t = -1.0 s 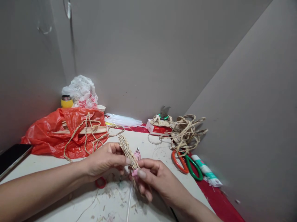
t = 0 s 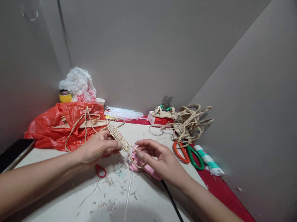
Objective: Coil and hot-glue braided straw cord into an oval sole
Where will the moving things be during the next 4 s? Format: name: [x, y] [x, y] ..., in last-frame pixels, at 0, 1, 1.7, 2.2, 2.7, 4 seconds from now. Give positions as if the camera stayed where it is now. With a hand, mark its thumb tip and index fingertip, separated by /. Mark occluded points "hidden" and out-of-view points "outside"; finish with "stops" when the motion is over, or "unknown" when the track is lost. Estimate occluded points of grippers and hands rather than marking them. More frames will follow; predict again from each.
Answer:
coiled braided straw sole: [120, 138] [87, 163] [90, 161] stops
pink hot glue gun: [137, 162] [172, 141] [133, 185] [134, 181] [135, 182] [131, 184]
left hand: [124, 146]/[123, 140] [92, 169]/[93, 163] [95, 169]/[97, 166] [97, 170]/[98, 169] stops
right hand: [137, 153]/[135, 148] [168, 148]/[160, 146] [118, 201]/[106, 182] [118, 195]/[107, 176] [120, 197]/[106, 176] [116, 191]/[105, 181]

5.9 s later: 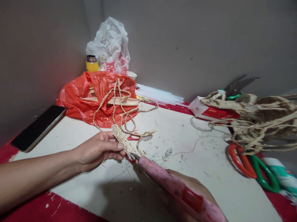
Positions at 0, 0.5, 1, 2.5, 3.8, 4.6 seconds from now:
coiled braided straw sole: [123, 141] [122, 140] [125, 140] [204, 152] [196, 145] [201, 153]
pink hot glue gun: [179, 188] [171, 192] outside stops
left hand: [127, 148]/[127, 147] [126, 147]/[126, 146] [132, 153]/[131, 145] [233, 184]/[232, 173] [227, 182]/[219, 155] [222, 181]/[226, 174]
right hand: [155, 188]/[146, 183] [151, 193]/[151, 193] [174, 203]/[172, 201] [226, 174]/outside [230, 179]/[216, 196] [221, 184]/[220, 199]

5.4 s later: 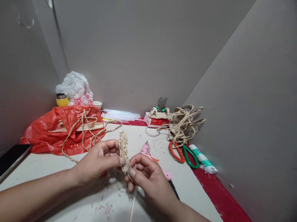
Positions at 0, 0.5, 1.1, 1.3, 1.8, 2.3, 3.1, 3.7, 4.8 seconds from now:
coiled braided straw sole: [124, 152] [124, 155] [123, 158] [124, 159] [126, 162] [128, 161] [125, 168] [126, 170] [127, 167]
left hand: [128, 161]/[123, 158] [132, 163]/[133, 154] [130, 158]/[123, 164] [131, 160]/[124, 166] [129, 160]/[129, 163] [120, 163]/[127, 148] [123, 172]/[124, 171] [121, 172]/[117, 178] [124, 168]/[124, 168]
right hand: [126, 169]/[130, 169] [128, 174]/[133, 159] [133, 172]/[130, 163] [131, 171]/[130, 163] [133, 172]/[131, 167] [135, 171]/[133, 164] [133, 176]/[131, 170] [133, 177]/[130, 172] [135, 173]/[129, 164]

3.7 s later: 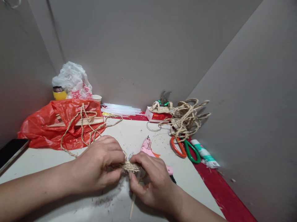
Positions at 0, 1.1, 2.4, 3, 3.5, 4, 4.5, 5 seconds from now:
coiled braided straw sole: [127, 166] [127, 163] [127, 159] [128, 158] [128, 159] [127, 155] [128, 157] [127, 161]
left hand: [122, 168]/[117, 174] [124, 164]/[124, 164] [128, 160]/[124, 158] [128, 161]/[125, 160] [128, 165]/[126, 165] [128, 158]/[123, 154] [130, 161]/[126, 159] [129, 163]/[126, 160]
right hand: [133, 173]/[131, 168] [136, 169]/[130, 160] [126, 159]/[131, 164] [127, 160]/[132, 162] [126, 163]/[131, 167] [130, 157]/[130, 158] [127, 163]/[130, 161] [129, 167]/[129, 165]

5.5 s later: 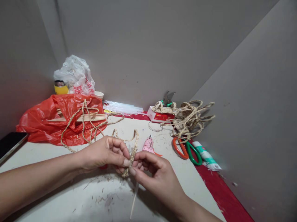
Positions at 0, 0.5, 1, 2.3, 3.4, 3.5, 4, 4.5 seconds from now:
coiled braided straw sole: [130, 162] [135, 160] [142, 163] [143, 162] [139, 162] [142, 159] [135, 159] [123, 167]
left hand: [133, 165]/[128, 160] [132, 153]/[131, 150] [135, 185]/[130, 163] [137, 168]/[127, 165] [134, 154]/[128, 163] [129, 144]/[125, 150] [126, 147]/[128, 146] [130, 155]/[126, 149]
right hand: [129, 170]/[132, 164] [132, 164]/[134, 161] [140, 173]/[140, 159] [137, 173]/[133, 155] [137, 170]/[132, 156] [139, 167]/[136, 154] [126, 167]/[133, 168] [134, 165]/[136, 174]

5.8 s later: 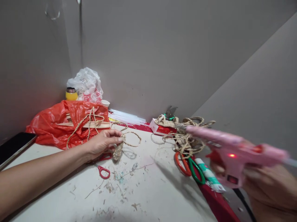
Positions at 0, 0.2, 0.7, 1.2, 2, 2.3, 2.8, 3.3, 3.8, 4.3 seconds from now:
coiled braided straw sole: [119, 149] [120, 150] [123, 159] [122, 161] stops
pink hot glue gun: [189, 162] [195, 163] [162, 165] [159, 164] [160, 165] [160, 166] [160, 166] [161, 166] [160, 167] [159, 169]
left hand: [125, 140]/[121, 139] [126, 144]/[124, 141] [130, 154]/[128, 151] [131, 157]/[129, 153] [132, 157]/[129, 154] [132, 156]/[128, 152] [131, 154]/[128, 151] stops

